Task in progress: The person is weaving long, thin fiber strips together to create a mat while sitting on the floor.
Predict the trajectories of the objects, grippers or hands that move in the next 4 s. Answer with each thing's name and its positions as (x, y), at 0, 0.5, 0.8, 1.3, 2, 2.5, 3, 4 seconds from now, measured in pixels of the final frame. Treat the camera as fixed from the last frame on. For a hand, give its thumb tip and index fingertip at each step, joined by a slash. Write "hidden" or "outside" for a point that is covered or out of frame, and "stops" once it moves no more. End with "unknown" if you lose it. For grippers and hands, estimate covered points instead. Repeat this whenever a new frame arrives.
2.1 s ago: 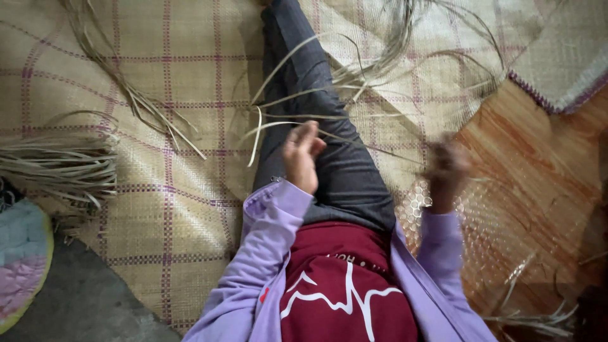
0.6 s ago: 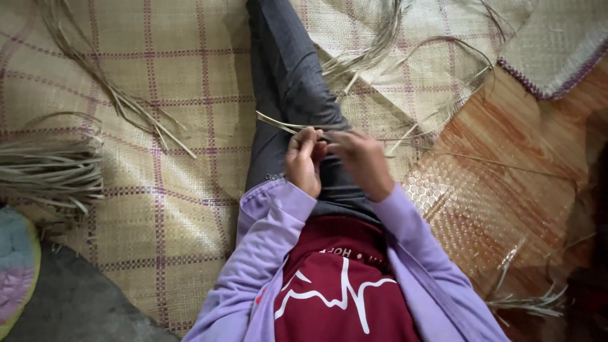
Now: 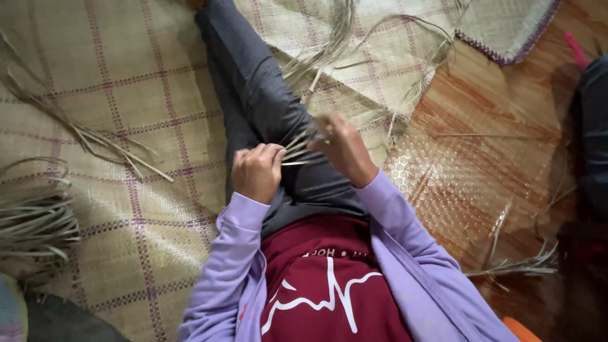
flat wooden scraper stick: (325, 135) (353, 142) (341, 139) (337, 142) (310, 147) (385, 111) (336, 145) (380, 128)
bunch of long split fiber strips: (302, 147) (322, 134) (319, 133) (329, 135) (310, 128) (299, 149) (295, 122) (291, 136)
left hand: (285, 152)/(283, 152) (307, 156)/(295, 157) (300, 155)/(298, 152) (304, 159)/(300, 158) (298, 167)/(296, 168) (229, 176)/(223, 177) (321, 167)/(314, 155) (181, 197)/(188, 194)
right hand: (308, 146)/(315, 122) (334, 131)/(333, 127) (331, 136)/(331, 137) (319, 133)/(327, 138) (301, 145)/(314, 150) (379, 97)/(384, 94) (327, 144)/(335, 147) (375, 108)/(378, 128)

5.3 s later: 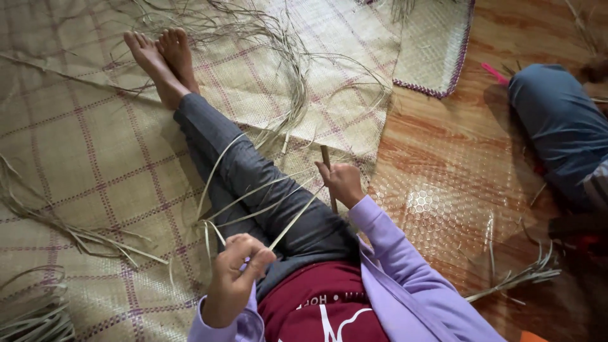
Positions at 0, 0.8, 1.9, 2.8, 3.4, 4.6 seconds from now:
flat wooden scraper stick: (330, 179) (302, 202) (323, 197) (309, 217) (370, 196) (330, 206)
bunch of long split fiber strips: (258, 195) (253, 198) (252, 202) (258, 203) (256, 198) (253, 206)
left hand: (269, 254)/(268, 267) (294, 225)/(293, 220) (294, 215)/(295, 219) (295, 225)/(290, 227) (297, 217)/(298, 217) (308, 226)/(309, 232)
right hand: (317, 163)/(329, 183) (282, 201)/(302, 210) (304, 189)/(303, 188) (303, 224)/(306, 221) (359, 186)/(350, 177) (321, 210)/(328, 208)

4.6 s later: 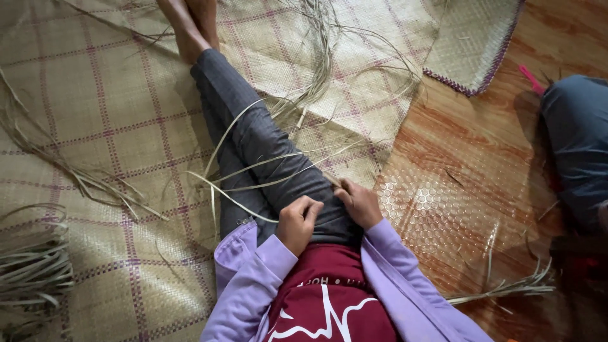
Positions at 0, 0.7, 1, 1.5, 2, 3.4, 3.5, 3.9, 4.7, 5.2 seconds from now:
flat wooden scraper stick: (342, 188) (393, 160) (318, 192) (401, 170) (470, 145) (366, 168) (331, 186) (300, 187) (352, 150) (354, 152)
bunch of long split fiber strips: (266, 176) (273, 170) (276, 170) (272, 169) (267, 168) (282, 170) (294, 168) (285, 171) (298, 189) (286, 173)
left hand: (320, 205)/(319, 210) (293, 188)/(291, 193) (308, 194)/(304, 199) (264, 188)/(262, 194) (235, 177)/(228, 180) (265, 185)/(259, 191) (278, 184)/(272, 190) (295, 205)/(287, 194) (264, 227)/(266, 232) (241, 186)/(245, 171)
right hand: (333, 190)/(339, 190) (414, 139)/(413, 145) (316, 190)/(316, 205) (406, 160)/(390, 175) (454, 136)/(458, 132) (359, 152)/(360, 159) (319, 178)/(314, 179) (291, 190)/(303, 192) (345, 136)/(357, 152) (340, 138)/(352, 160)

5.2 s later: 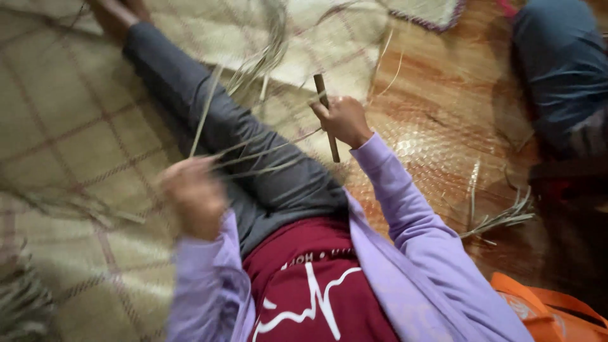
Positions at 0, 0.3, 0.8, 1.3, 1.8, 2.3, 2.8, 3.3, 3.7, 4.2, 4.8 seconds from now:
flat wooden scraper stick: (327, 118) (346, 117) (326, 156) (315, 159) (348, 117) (319, 142) (308, 157) (316, 143) (322, 131) (346, 104) (294, 172)
bunch of long split fiber strips: (257, 152) (264, 151) (276, 156) (282, 164) (290, 163) (270, 162) (276, 164) (281, 156) (281, 157) (276, 157) (268, 185)
left hand: (208, 175)/(209, 158) (291, 164)/(293, 159) (279, 173)/(286, 181) (293, 176)/(291, 184) (286, 195)/(282, 204) (268, 171)/(267, 180) (282, 179)/(281, 186) (280, 182)/(283, 188) (274, 189)/(276, 198) (259, 199)/(260, 206) (253, 144)/(242, 125)
right hand: (310, 104)/(326, 127) (324, 101)/(338, 125) (316, 154)/(308, 160) (303, 148)/(295, 149) (340, 98)/(342, 104) (304, 146)/(310, 153) (291, 144)/(291, 150) (306, 128)/(298, 128) (315, 114)/(310, 115) (342, 85)/(334, 83) (280, 167)/(280, 171)

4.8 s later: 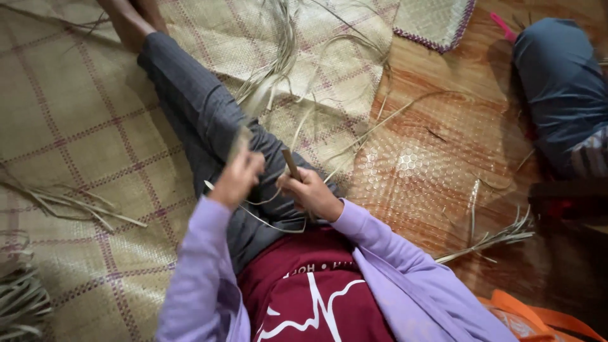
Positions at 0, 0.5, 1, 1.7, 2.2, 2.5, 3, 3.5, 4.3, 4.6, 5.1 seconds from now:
flat wooden scraper stick: (297, 182) (310, 183) (312, 172) (290, 167) (308, 146) (344, 125) (293, 160) (306, 155) (311, 178) (306, 181) (306, 166)
bunch of long split fiber strips: (271, 195) (266, 193) (267, 170) (265, 166) (267, 176) (253, 196) (253, 173) (252, 189) (248, 177) (245, 177) (251, 183)
single thin fiber strip: hidden (167, 111) (108, 87) stops
left hand: (258, 154)/(248, 136) (27, 105)/(36, 98) (284, 176)/(286, 177) (281, 187)/(281, 185) (278, 201)/(277, 210) (233, 221)/(233, 220) (288, 184)/(288, 179) (289, 198)/(287, 204) (282, 175)/(284, 180) (285, 174)/(284, 180) (292, 177)/(290, 183)
right hand: (283, 178)/(283, 181) (297, 169)/(296, 175) (294, 158)/(298, 167) (280, 163)/(278, 167) (295, 141)/(310, 148) (333, 110)/(347, 129) (277, 154)/(295, 166) (293, 150)/(308, 157) (291, 169)/(296, 177) (290, 164)/(286, 165) (295, 149)/(292, 148)

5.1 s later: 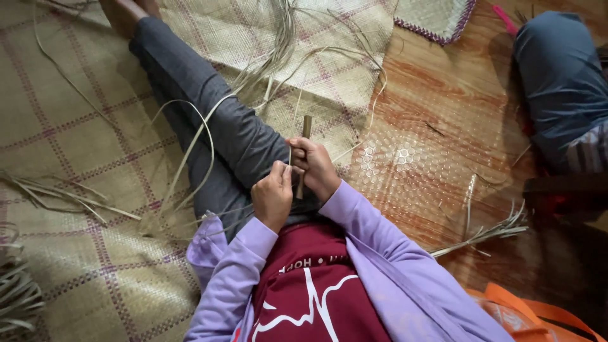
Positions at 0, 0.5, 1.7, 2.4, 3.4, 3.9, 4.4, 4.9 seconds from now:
flat wooden scraper stick: (303, 158) (313, 117) (295, 170) (312, 117) (305, 146) (313, 132) (341, 104) (305, 145)
bunch of long split fiber strips: (247, 176) (249, 174) (238, 172) (244, 182) (244, 161) (252, 175) (247, 191) (236, 164)
left hand: (289, 169)/(286, 176) (288, 190)/(286, 196) (275, 164)/(275, 171) (268, 201)/(265, 206) (292, 140)/(288, 147) (297, 170)/(293, 177) (264, 220)/(263, 221) (247, 135)/(240, 127)
right hand: (292, 141)/(288, 140) (306, 99)/(302, 98) (276, 152)/(278, 158) (310, 94)/(306, 92) (294, 132)/(285, 128) (308, 107)/(302, 105) (346, 82)/(339, 78) (303, 115)/(295, 112)

